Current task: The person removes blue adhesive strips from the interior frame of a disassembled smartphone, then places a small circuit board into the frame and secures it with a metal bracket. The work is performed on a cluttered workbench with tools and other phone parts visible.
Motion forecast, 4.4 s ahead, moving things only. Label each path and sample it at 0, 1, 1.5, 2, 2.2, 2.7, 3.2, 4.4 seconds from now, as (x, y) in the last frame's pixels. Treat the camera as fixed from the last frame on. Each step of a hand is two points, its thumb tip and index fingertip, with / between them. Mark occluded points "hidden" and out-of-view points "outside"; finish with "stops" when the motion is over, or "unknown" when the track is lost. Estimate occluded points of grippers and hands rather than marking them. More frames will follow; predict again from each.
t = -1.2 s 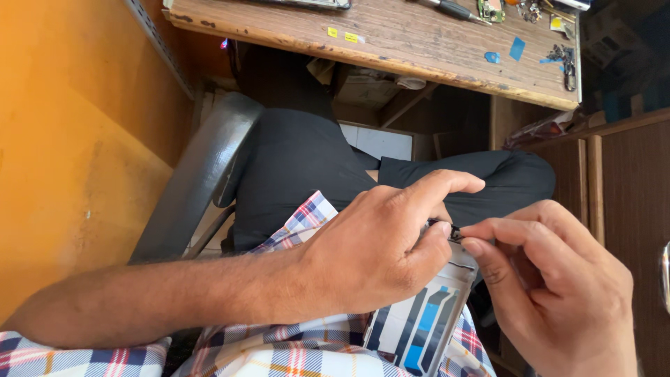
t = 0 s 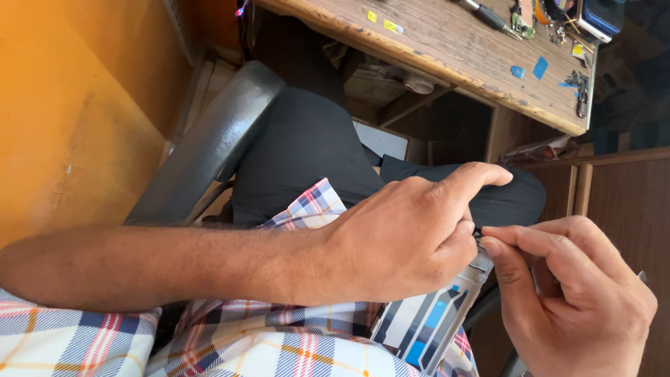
silver smartphone frame with blue strips: (431, 309) (438, 304) (435, 304) (442, 300) (454, 297) (441, 294) (426, 299) (437, 298)
left hand: (466, 229)/(494, 171) (464, 232)/(492, 171) (463, 233)/(493, 173) (462, 253)/(492, 172) (489, 273)/(502, 184) (492, 269)/(531, 192) (478, 273)/(506, 205) (472, 265)/(510, 183)
right hand: (489, 239)/(503, 231) (491, 250)/(497, 232) (485, 255)/(494, 229) (500, 261)/(496, 236) (516, 259)/(498, 230) (520, 265)/(510, 250) (515, 270)/(511, 252) (518, 269)/(521, 236)

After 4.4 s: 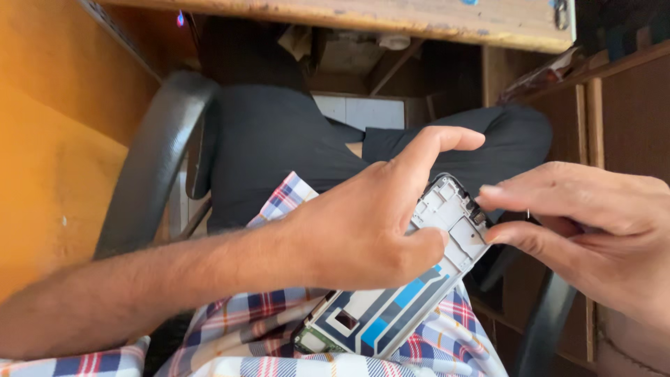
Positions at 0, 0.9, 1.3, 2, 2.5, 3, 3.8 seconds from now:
silver smartphone frame with blue strips: (398, 281) (406, 262) (406, 259) (405, 260) (394, 252) (397, 255) (396, 263)
left hand: (424, 239)/(459, 139) (423, 235)/(464, 111) (420, 232)/(455, 110) (431, 228)/(458, 104) (425, 183)/(429, 111) (428, 179)/(427, 123) (433, 229)/(469, 102)
right hand: (498, 228)/(494, 191) (475, 208)/(469, 195) (523, 215)/(483, 189) (471, 202)/(465, 191) (516, 172)/(455, 167) (517, 170)/(456, 167) (481, 206)/(463, 185)

